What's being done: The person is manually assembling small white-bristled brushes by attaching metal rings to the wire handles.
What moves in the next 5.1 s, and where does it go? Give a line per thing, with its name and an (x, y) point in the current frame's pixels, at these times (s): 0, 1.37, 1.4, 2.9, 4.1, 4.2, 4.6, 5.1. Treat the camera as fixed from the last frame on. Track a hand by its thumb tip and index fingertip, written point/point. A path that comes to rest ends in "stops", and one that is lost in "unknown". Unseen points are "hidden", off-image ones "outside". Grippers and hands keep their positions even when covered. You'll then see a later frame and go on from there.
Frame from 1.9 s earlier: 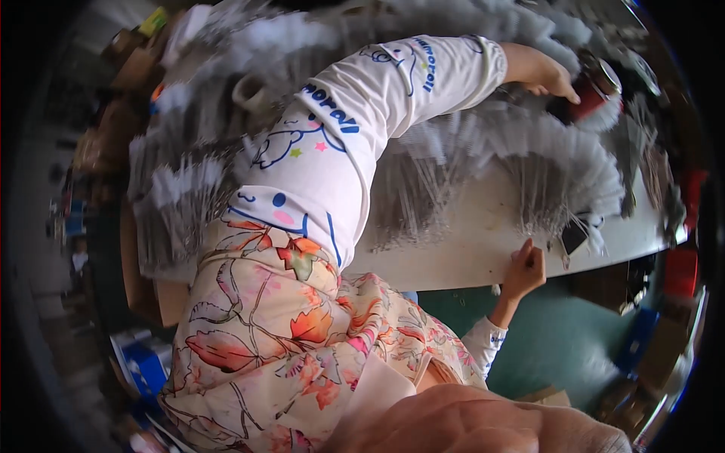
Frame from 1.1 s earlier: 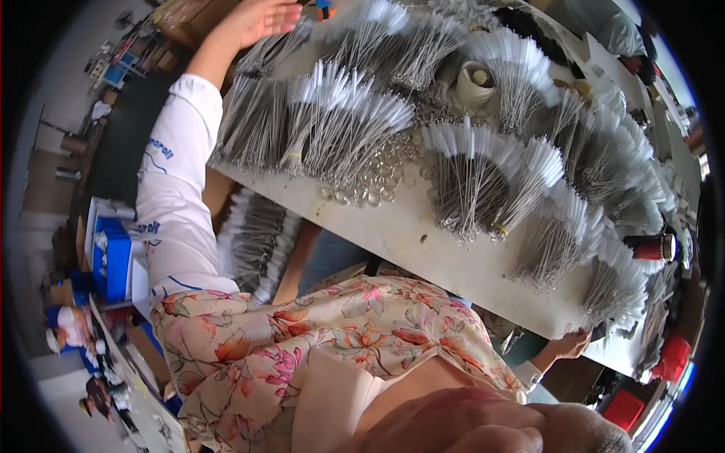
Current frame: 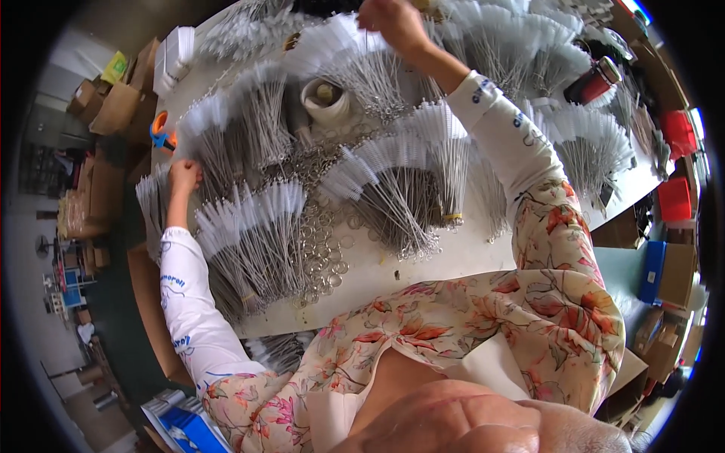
metal split ring: hidden hidden hidden hidden (377, 285) (380, 294) (375, 306) (368, 310)
bunch of white-bristled wire brushes: hidden hidden hidden hidden (426, 285) (447, 286) (447, 285) (418, 300)
left hand: (198, 163)/(198, 166) (248, 103)/(247, 110) (247, 101)/(246, 109) (446, 295)/(448, 280) (362, 281)/(373, 272) (369, 289)/(373, 276) (371, 301)/(370, 292) (367, 312)/(362, 297)
right hand: (357, 7)/(359, 12) (507, 33)/(512, 34) (502, 33)/(509, 34) (493, 250)/(495, 250) (392, 305)/(388, 300) (391, 315)/(389, 311) (391, 327)/(387, 324) (381, 322)/(378, 320)

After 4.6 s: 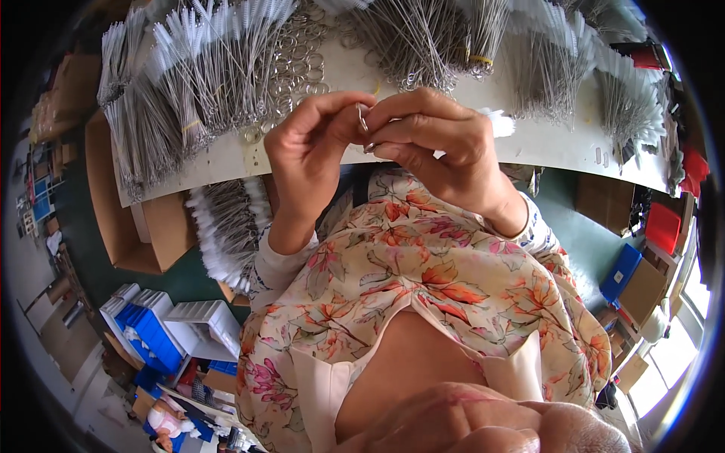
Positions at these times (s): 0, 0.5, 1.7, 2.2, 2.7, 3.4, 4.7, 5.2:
metal split ring: (362, 118) (352, 115) (341, 125) (334, 128) (334, 128) (334, 128) hidden hidden
bunch of white-bristled wire brushes: (470, 125) (425, 134) (441, 109) (431, 111) stops
bunch of white-bristled wire brushes: hidden hidden hidden hidden hidden (109, 89) (397, 112) (423, 97)
left hand: (357, 111)/(359, 97) (349, 125)/(348, 92) (218, 34)/(215, 44) (113, 50)/(126, 38) (145, 118)/(146, 122) (123, 92)/(127, 95) (431, 30)/(439, 37) (425, 133)/outside
right hand: (383, 154)/(379, 145) (372, 137)/(367, 132) (362, 126)/(356, 123) (397, 3)/outside outside (530, 25)/(531, 26) (528, 45)/(499, 17) (413, 100)/(402, 104)

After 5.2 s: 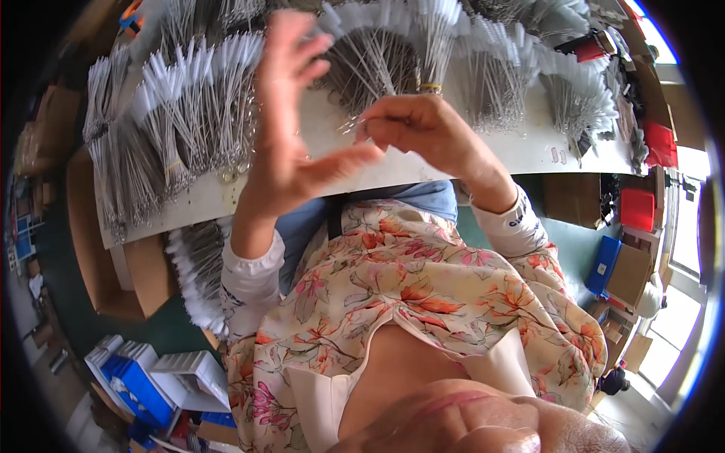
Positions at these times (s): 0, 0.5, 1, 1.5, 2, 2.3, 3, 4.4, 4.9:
metal split ring: hidden hidden (299, 151) (307, 166) (312, 158) (306, 148) (291, 157) hidden hidden
bunch of white-bristled wire brushes: (389, 139) (389, 139) (409, 136) (323, 169) (358, 181) (354, 166) (343, 166) hidden (228, 229)
bunch of white-bristled wire brushes: (379, 125) (427, 177) (418, 148) (352, 177) (343, 143) (324, 136) (317, 147) hidden hidden
left hand: (382, 151)/(295, 19) (356, 166)/(345, 147) (299, 147)/(297, 149) (296, 165)/(312, 147) (302, 158)/(305, 124) (294, 146)/(298, 113) (284, 144)/(286, 135) (274, 215)/(269, 204) (264, 254)/(259, 246)
right hand: (370, 128)/(362, 133) (406, 174)/(402, 175) (335, 170)/(330, 164) (340, 174)/(334, 177) (340, 149)/(330, 161) (322, 140)/(317, 138) (317, 144)/(310, 140) (287, 193)/(285, 195) (311, 169)/(307, 172)

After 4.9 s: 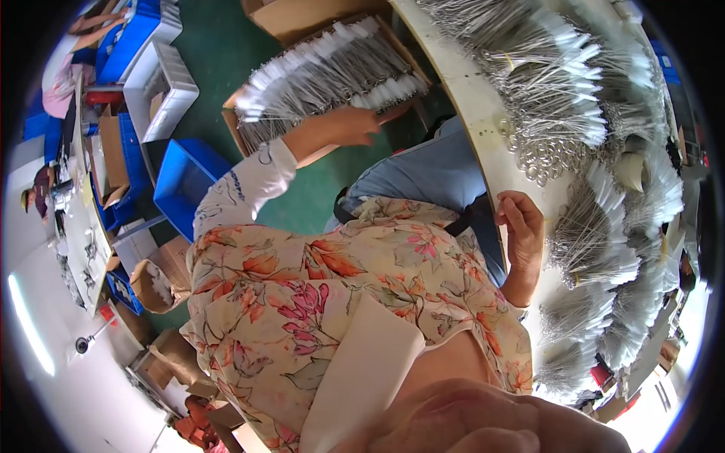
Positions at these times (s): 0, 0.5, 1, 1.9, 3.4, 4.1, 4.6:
bunch of white-bristled wire brushes: hidden hidden hidden hidden (646, 183) (533, 296) (511, 278)
left hand: (368, 144)/(372, 134) outside/(587, 0) outside unknown
right hand: (506, 204)/(499, 198) (611, 271)/(608, 259) (654, 231)/(652, 232) (646, 250)/(645, 253) (671, 330)/(671, 319) (591, 293)/(591, 283) (519, 278)/(518, 277)

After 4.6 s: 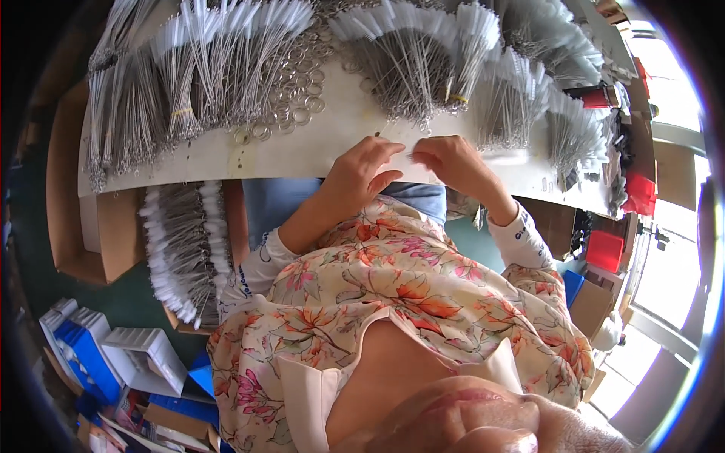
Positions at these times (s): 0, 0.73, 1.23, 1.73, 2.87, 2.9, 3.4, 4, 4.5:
metal split ring: hidden (317, 71) (355, 118) (349, 116) (339, 118) (337, 117) (329, 115) hidden hidden
bunch of white-bristled wire brushes: (417, 165) (427, 136) (466, 139) (381, 113) (366, 121) (365, 121) (406, 142) (423, 139) (423, 139)
left hand: (397, 169)/(401, 151) (326, 85)/(323, 82) (368, 111)/(374, 94) (350, 116)/(367, 85) (345, 127)/(355, 94) (346, 127)/(357, 96) (334, 115)/(341, 83) (259, 52)/(249, 54) (213, 20)/(219, 14)
right hand: (422, 156)/(421, 156) (406, 129)/(398, 129) (383, 143)/(384, 133) (393, 113)/(374, 123) (376, 122)/(364, 120) (378, 121)/(365, 118) (357, 129)/(356, 119) (418, 42)/(425, 42) (491, 49)/(487, 64)

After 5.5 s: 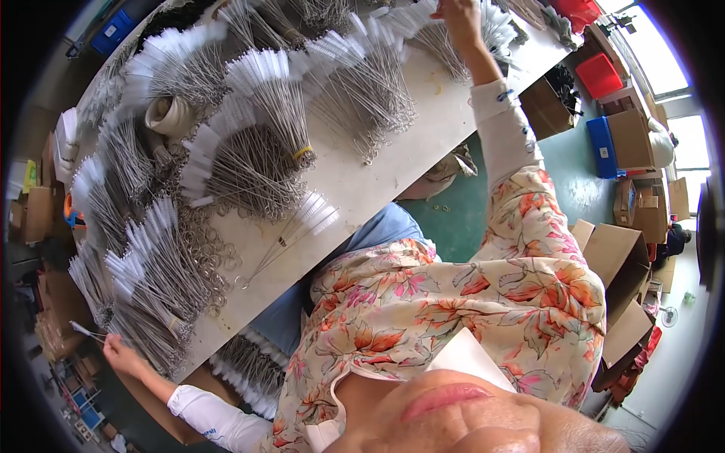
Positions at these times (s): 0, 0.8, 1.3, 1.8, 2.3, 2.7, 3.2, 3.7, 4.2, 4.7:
metal split ring: (241, 282) (241, 282) (241, 282) (241, 282) (241, 282) (241, 275) (233, 289) (240, 290) (229, 292) (231, 292)
bunch of white-bristled wire brushes: (297, 230) (297, 230) (297, 230) (297, 230) (297, 230) (297, 230) (248, 292) (252, 298) (239, 312) (241, 314)
bunch of white-bristled wire brushes: (91, 333) (195, 182) (335, 245) (399, 173) (396, 222) (349, 204) (297, 235) (290, 269) (231, 285) (268, 283)
left hand: (112, 334)/(115, 332) (243, 209)/(237, 185) (324, 207)/(316, 195) (322, 238)/(312, 224) (317, 273)/(302, 268) (242, 279)/(241, 283) (239, 296)/(233, 289) (243, 294)/(221, 279) (229, 295)/(210, 289) (228, 291)/(220, 281)
right hand: outside (316, 83)/(294, 81) (311, 149)/(294, 161) (353, 201)/(354, 199) (362, 235)/(373, 237) (308, 241)/(303, 237) (273, 290)/(270, 287) (277, 297)/(275, 293) (227, 288)/(228, 285) (241, 284)/(238, 278)

